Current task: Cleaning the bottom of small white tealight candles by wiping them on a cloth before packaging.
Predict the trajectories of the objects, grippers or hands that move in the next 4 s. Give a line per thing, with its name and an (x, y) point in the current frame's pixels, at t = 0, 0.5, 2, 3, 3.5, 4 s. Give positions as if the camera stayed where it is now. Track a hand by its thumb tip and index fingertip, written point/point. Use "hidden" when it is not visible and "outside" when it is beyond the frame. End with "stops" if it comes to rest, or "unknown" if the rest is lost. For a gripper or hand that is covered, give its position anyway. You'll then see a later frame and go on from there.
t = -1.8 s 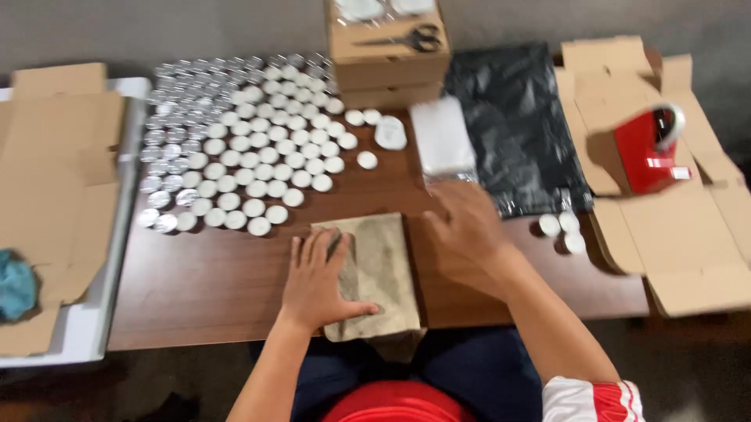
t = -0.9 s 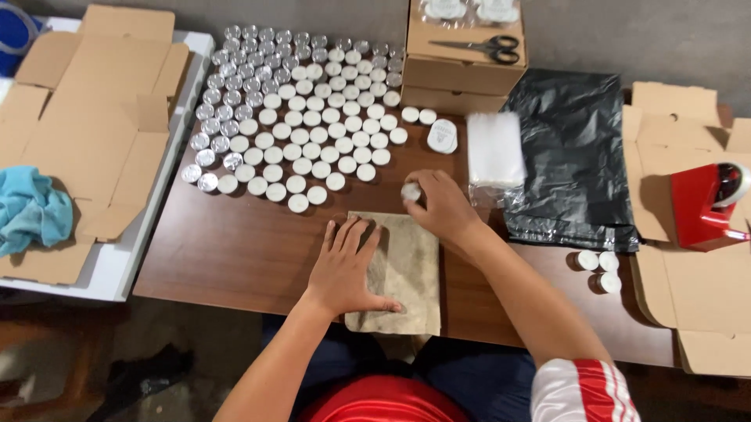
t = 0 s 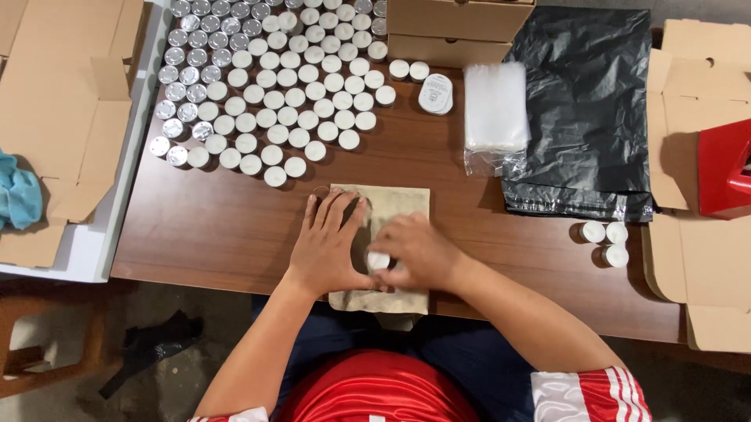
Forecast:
white tealight candle: (378, 259) (389, 233) (380, 248) (387, 225) (388, 222) (379, 250)
right hand: (375, 274)/(372, 252) (387, 250)/(388, 222) (375, 261)/(370, 238) (386, 239)/(389, 217) (385, 235)/(389, 213) (377, 262)/(376, 240)

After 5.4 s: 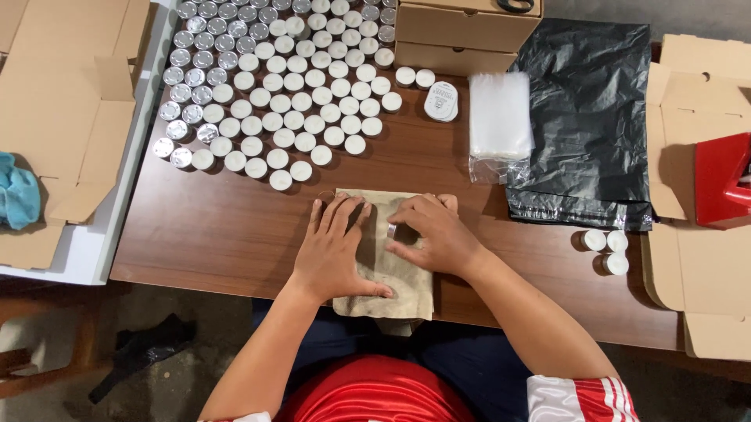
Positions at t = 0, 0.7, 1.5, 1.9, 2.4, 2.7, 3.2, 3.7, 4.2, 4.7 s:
white tealight candle: (392, 231) (394, 234) (390, 265) (402, 220) (391, 265) (404, 218) (400, 230) (401, 217) (395, 253) (392, 243)
right hand: (387, 246)/(393, 224) (388, 245)/(392, 225) (382, 287)/(390, 259) (387, 235)/(400, 211) (385, 281)/(389, 258) (396, 230)/(404, 209) (394, 242)/(397, 218) (398, 227)/(403, 206) (385, 275)/(384, 244) (384, 259)/(390, 236)

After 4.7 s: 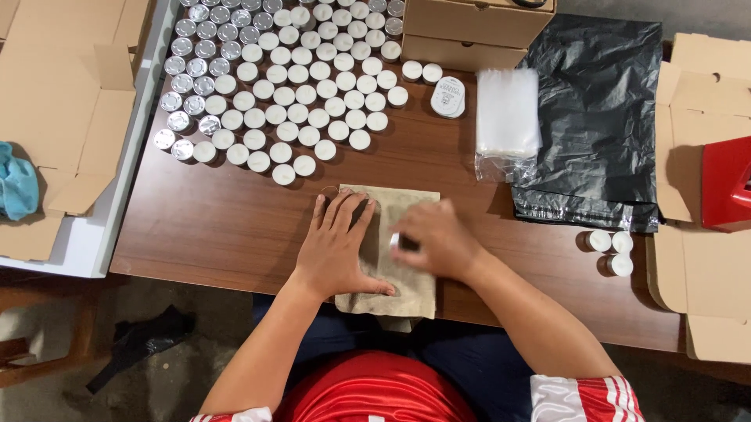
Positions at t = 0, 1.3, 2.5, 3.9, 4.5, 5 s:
white tealight candle: (395, 240) (404, 212) (401, 220) (388, 262) (413, 213) (394, 245)
right hand: (388, 255)/(393, 233) (404, 224)/(406, 203) (388, 235)/(399, 209) (386, 273)/(380, 251) (407, 225)/(408, 202) (387, 261)/(388, 235)

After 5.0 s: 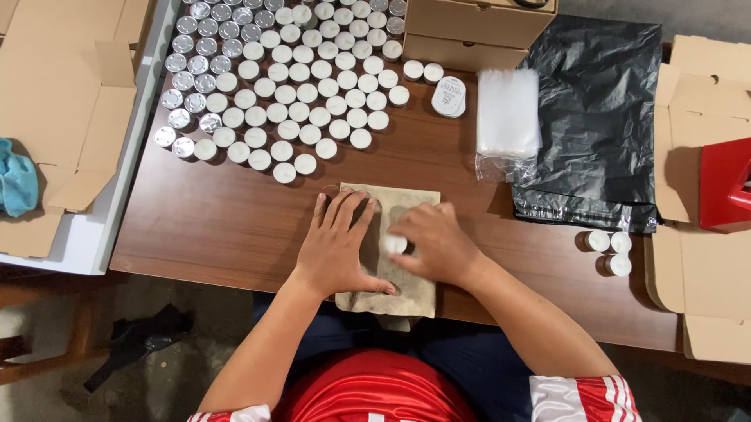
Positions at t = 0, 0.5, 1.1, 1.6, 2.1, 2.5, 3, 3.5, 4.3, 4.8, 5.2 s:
white tealight candle: (395, 244) (403, 229) (393, 257) (402, 235) (395, 256) (407, 234) (394, 261) (407, 225) (393, 245) (392, 247) (390, 240)
right hand: (388, 260)/(389, 234) (407, 239)/(394, 223) (390, 269)/(383, 249) (408, 253)/(381, 222) (394, 267)/(384, 251) (413, 251)/(383, 226) (390, 273)/(382, 256) (403, 238)/(400, 216) (391, 258)/(386, 235) (389, 260)/(385, 238) (391, 253)/(387, 232)

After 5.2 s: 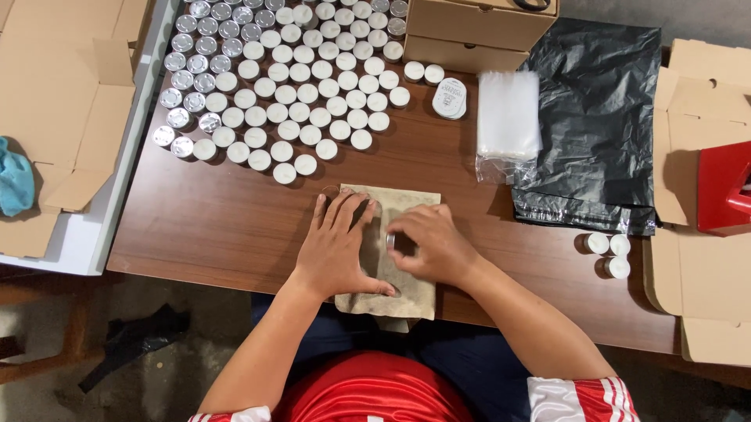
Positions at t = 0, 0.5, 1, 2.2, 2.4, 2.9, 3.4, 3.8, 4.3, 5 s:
white tealight candle: (391, 241) (399, 225) (391, 264) (590, 264) (598, 265) stops
white tealight candle: (361, 140) (361, 140) (361, 140) (361, 140) (361, 140) (361, 140) (391, 152) (402, 225) (393, 248) (403, 217)
right hand: (392, 254)/(387, 233) (397, 235)/(397, 216) (391, 280)/(392, 258) (582, 271)/(599, 266) (589, 269)/(607, 264) (394, 186)/(385, 158) (382, 173)/(383, 164) (391, 243)/(387, 216) (389, 264)/(386, 240) (398, 230)/(401, 207)

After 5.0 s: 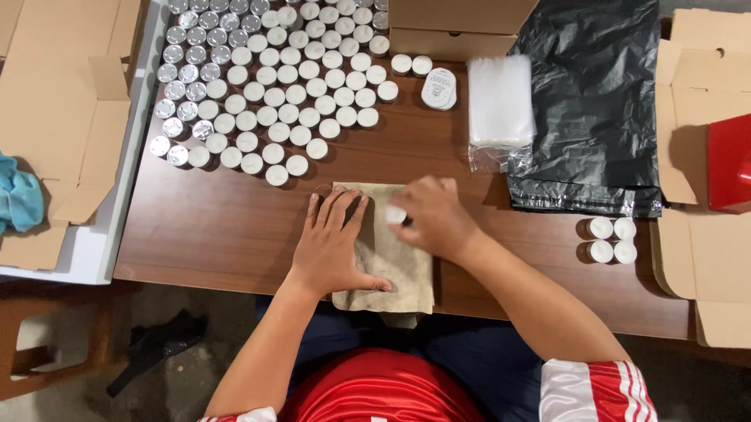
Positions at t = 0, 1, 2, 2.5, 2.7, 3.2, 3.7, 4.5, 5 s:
white tealight candle: (395, 215) (386, 238) (378, 260) (384, 244) (395, 223) (392, 229) (380, 243) (392, 219) (397, 213)
right hand: (392, 228)/(393, 204) (388, 253)/(383, 226) (374, 274)/(370, 250) (383, 254)/(380, 230) (391, 238)/(392, 209) (392, 246)/(388, 222) (383, 259)/(386, 237) (392, 230)/(394, 214) (395, 231)/(398, 211)

